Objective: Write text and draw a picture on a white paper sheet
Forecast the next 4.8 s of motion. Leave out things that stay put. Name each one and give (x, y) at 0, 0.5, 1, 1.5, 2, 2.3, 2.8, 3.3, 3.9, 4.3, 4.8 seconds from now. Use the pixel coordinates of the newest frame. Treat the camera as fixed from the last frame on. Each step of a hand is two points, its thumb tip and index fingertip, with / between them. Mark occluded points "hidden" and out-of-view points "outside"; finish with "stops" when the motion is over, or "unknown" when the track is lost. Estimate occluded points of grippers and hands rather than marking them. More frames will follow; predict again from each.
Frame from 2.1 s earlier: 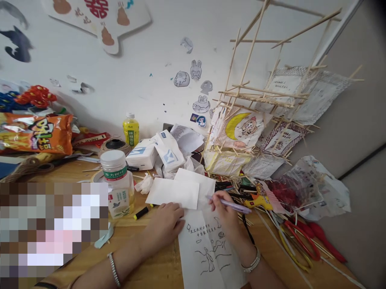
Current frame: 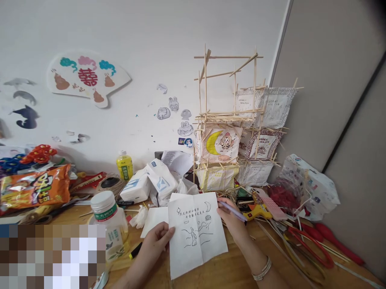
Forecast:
white paper sheet with drawing and text: (197, 234) (198, 232) (201, 233) (207, 242) (209, 251) (209, 261) (213, 266) stops
purple pen: (233, 210) (235, 211) (237, 211) (235, 212) (228, 220) (223, 230) (209, 241) stops
left hand: (177, 226)/(167, 239) (177, 226)/(167, 238) (180, 230)/(169, 243) (186, 242)/(184, 257) (184, 246)/(186, 246) (183, 252)/(177, 259) (183, 263)/(179, 264) (185, 264)/(182, 265) stops
right hand: (218, 208)/(217, 202) (218, 206)/(219, 199) (221, 206)/(221, 199) (223, 208)/(220, 202) (218, 209)/(213, 204) (204, 227)/(202, 229) (193, 246)/(202, 254) stops

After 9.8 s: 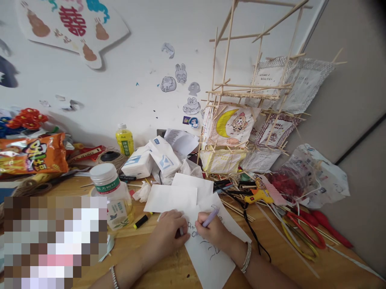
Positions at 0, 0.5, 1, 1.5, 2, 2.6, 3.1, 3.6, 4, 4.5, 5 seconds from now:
white paper sheet with drawing and text: (213, 240) (213, 240) (213, 240) (209, 233) (202, 225) (210, 228) (209, 230) stops
purple pen: (208, 219) (209, 218) (209, 218) (246, 198) (228, 198) (247, 203) (216, 217) (208, 221) stops
left hand: (185, 234)/(184, 235) (186, 235)/(184, 236) (185, 235)/(184, 236) (178, 221)/(185, 211) (174, 207)/(176, 197) (182, 222)/(187, 216) (184, 230)/(190, 227) (185, 234)/(189, 230) stops
right hand: (197, 224)/(206, 228) (197, 222)/(206, 227) (198, 222)/(207, 226) (232, 184)/(227, 183) (217, 194)/(216, 189) (231, 188)/(223, 186) (196, 221)/(201, 225) (194, 222)/(203, 228) stops

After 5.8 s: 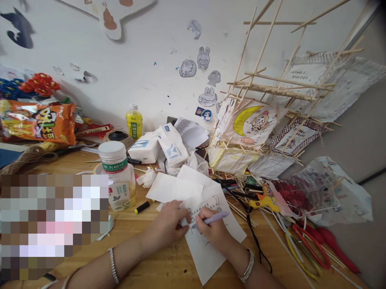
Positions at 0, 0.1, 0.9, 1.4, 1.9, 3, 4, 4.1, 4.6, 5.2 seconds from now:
purple pen: (212, 218) (212, 218) (212, 218) (215, 216) (213, 217) (212, 216) (213, 216) (212, 216) (213, 215) (217, 212)

